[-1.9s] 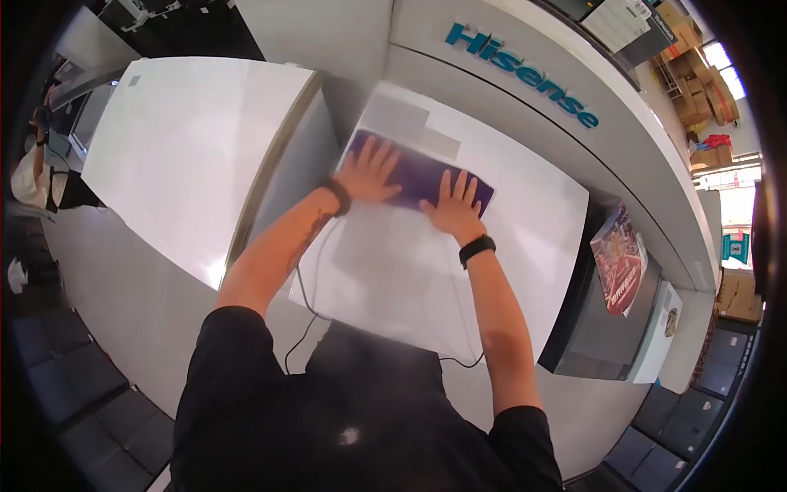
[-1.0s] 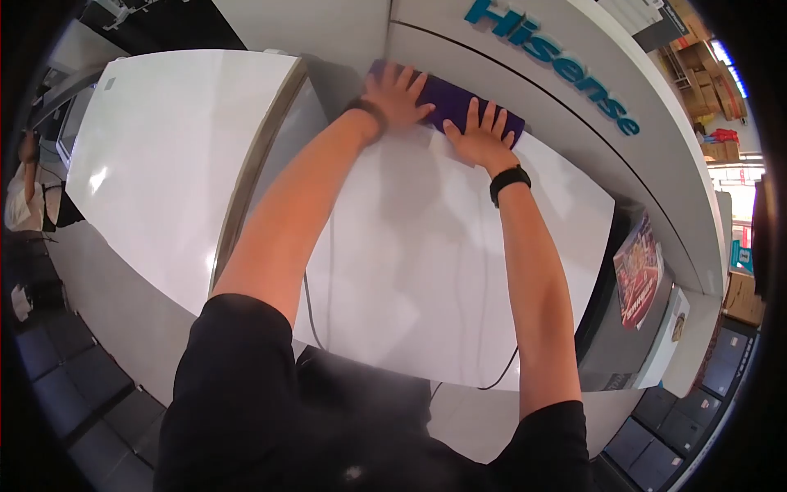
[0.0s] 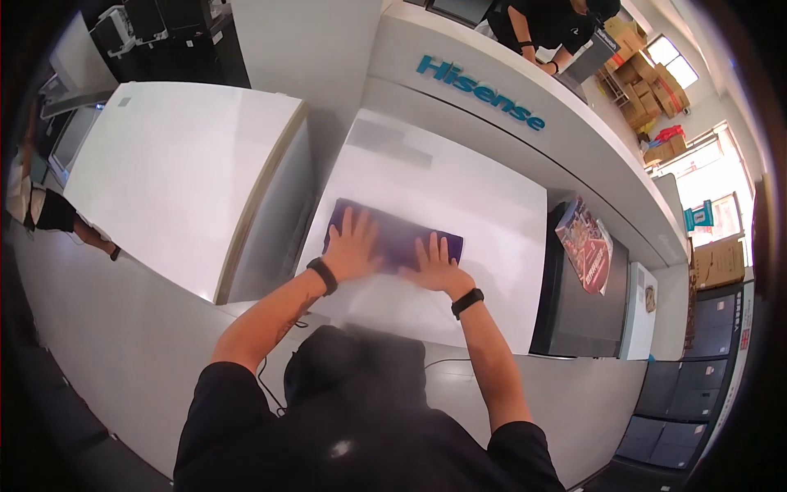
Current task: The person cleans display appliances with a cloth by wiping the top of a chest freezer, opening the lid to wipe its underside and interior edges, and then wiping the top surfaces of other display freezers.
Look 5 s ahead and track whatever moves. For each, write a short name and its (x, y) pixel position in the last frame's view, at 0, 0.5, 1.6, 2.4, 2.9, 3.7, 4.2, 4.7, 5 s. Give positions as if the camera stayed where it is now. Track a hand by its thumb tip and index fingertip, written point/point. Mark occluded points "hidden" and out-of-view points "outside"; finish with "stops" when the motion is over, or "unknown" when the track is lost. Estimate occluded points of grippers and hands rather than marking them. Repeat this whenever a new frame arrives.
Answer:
purple cloth: (397, 241) (413, 171) (411, 190) (415, 190) (416, 170) (404, 240) (380, 231) (369, 176) (369, 177)
left hand: (379, 261)/(372, 224) (400, 190)/(392, 158) (398, 204)/(389, 171) (403, 202)/(394, 166) unknown

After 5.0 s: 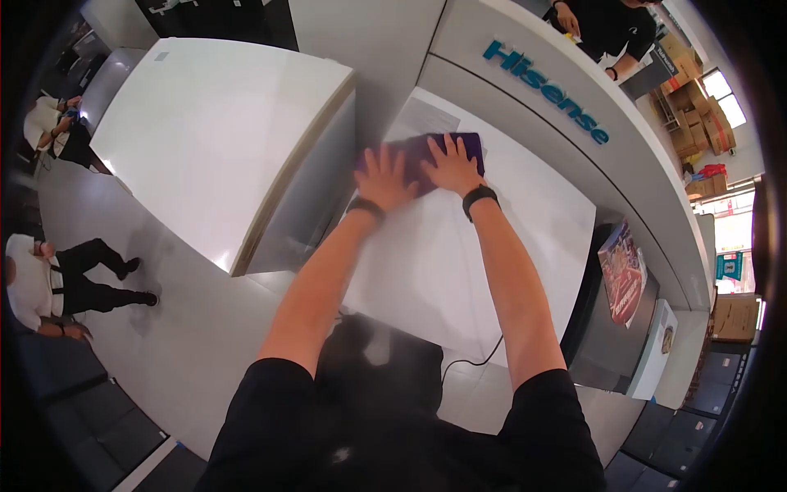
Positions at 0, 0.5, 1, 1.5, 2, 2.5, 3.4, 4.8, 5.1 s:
purple cloth: (417, 162) (407, 217) (433, 147) (429, 182) (494, 320) (500, 294) (528, 173) (541, 291) (534, 323)
left hand: (415, 185)/(397, 152) (398, 244)/(383, 203) (424, 169)/(402, 137) (414, 208)/(398, 169) (475, 335)/(476, 294) (483, 315)/(485, 272) (523, 194)/(514, 164) (521, 314)/(526, 288) (513, 348)/(523, 323)
right hand: (421, 165)/(431, 138) (410, 230)/(425, 197) (416, 156)/(427, 132) (431, 203)/(443, 178) (489, 343)/(510, 323) (492, 313)/(517, 290) (523, 187)/(539, 165) (540, 311)/(560, 287) (532, 338)/(561, 320)

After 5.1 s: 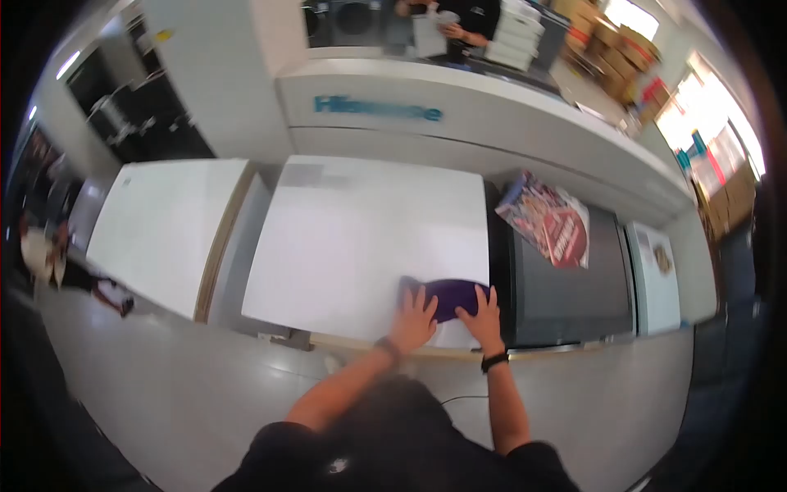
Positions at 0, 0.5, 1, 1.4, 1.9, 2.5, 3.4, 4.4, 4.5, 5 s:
purple cloth: (448, 299) (454, 294) (450, 286) (449, 261) (441, 259) (311, 270) (296, 227) (331, 301) (334, 284) (339, 209)
left hand: (433, 328)/(433, 301) (441, 326)/(445, 292) (443, 311)/(438, 284) (448, 281)/(439, 257) (430, 270)/(420, 247) (299, 278)/(285, 261) (293, 249)/(280, 226) (320, 310)/(306, 282) (322, 294)/(309, 265) (328, 211)/(320, 190)
right hand: (457, 314)/(481, 287) (467, 308)/(491, 291) (470, 295)/(490, 281) (474, 265)/(487, 257) (460, 264)/(488, 257) (316, 283)/(332, 258) (304, 233)/(307, 209) (336, 318)/(360, 291) (337, 305)/(361, 278) (336, 224)/(361, 205)

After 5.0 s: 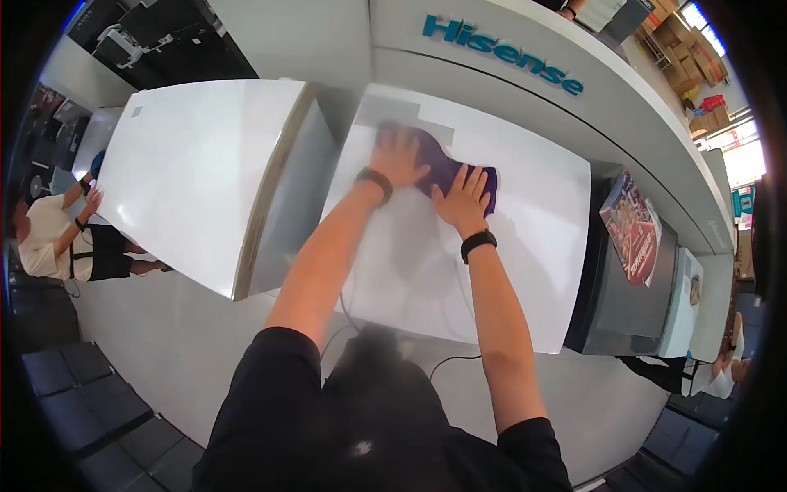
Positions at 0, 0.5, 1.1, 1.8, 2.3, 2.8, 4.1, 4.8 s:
purple cloth: (439, 170) (445, 177) (490, 308) (536, 274) (556, 205) (528, 246) (554, 261) (473, 310)
left hand: (425, 171)/(412, 139) (432, 179)/(418, 146) (475, 325)/(463, 288) (519, 293)/(519, 257) (545, 219)/(546, 187) (514, 259)/(506, 230) (543, 290)/(544, 272) (443, 327)/(445, 312)
right hand: (434, 190)/(466, 169) (445, 203)/(471, 179) (491, 329)/(516, 298) (536, 289)/(563, 264) (555, 221)/(579, 211) (527, 264)/(554, 247) (559, 260)/(574, 230) (488, 315)/(506, 284)

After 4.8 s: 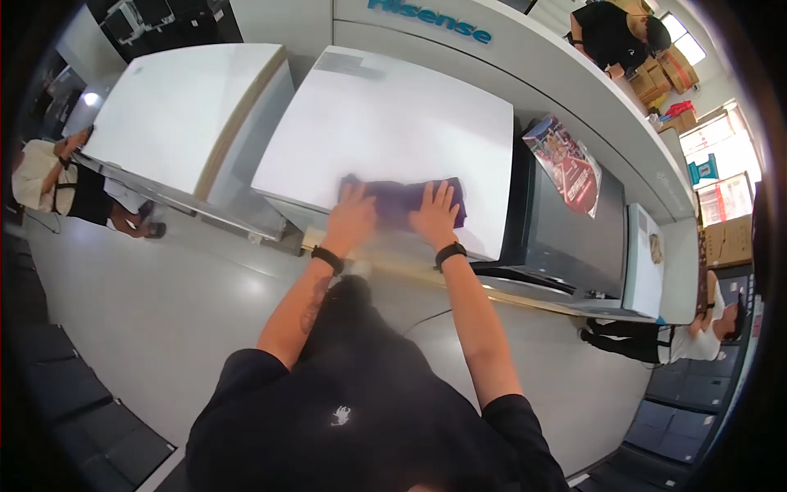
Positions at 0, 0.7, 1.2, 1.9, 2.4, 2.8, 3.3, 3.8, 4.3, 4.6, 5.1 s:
purple cloth: (400, 202) (452, 204) (477, 198) (453, 198) (459, 200) (445, 208) (468, 162) (466, 146) (452, 104) (465, 113) (477, 170)
left hand: (370, 210)/(372, 199) (436, 228)/(429, 208) (457, 219)/(453, 202) (442, 224)/(427, 204) (445, 229)/(431, 207) (429, 228)/(409, 205) (461, 168)/(443, 148) (458, 138)/(437, 126) (446, 90)/(435, 77) (455, 99)/(447, 86) (462, 172)/(461, 151)
right hand: (417, 213)/(431, 185) (466, 203)/(485, 178) (488, 184)/(500, 158) (465, 197)/(478, 166) (472, 197)/(485, 171) (459, 216)/(478, 193) (483, 172)/(504, 158) (479, 161)/(500, 149) (452, 123)/(473, 114) (469, 137)/(489, 127) (487, 183)/(500, 166)

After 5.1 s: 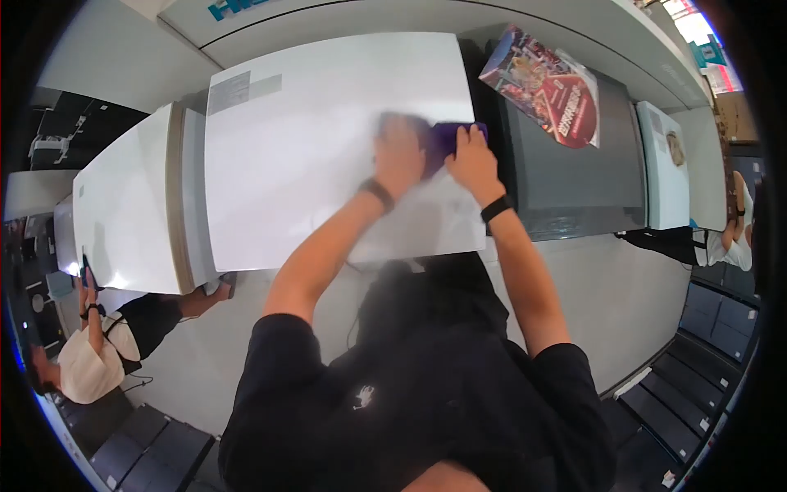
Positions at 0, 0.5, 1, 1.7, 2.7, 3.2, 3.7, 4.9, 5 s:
purple cloth: (433, 144) (432, 181) (430, 180) (425, 171) (420, 167) (416, 169) (411, 144) (414, 84) (405, 103)
left hand: (416, 154)/(405, 129) (417, 194)/(406, 171) (415, 194)/(405, 169) (403, 175)/(394, 150) (382, 172)/(374, 151) (382, 173)/(376, 152) (380, 137)/(369, 108) (386, 83)/(374, 61) (379, 113)/(366, 88)
right hand: (450, 156)/(461, 128) (712, 306)/(743, 253) unknown

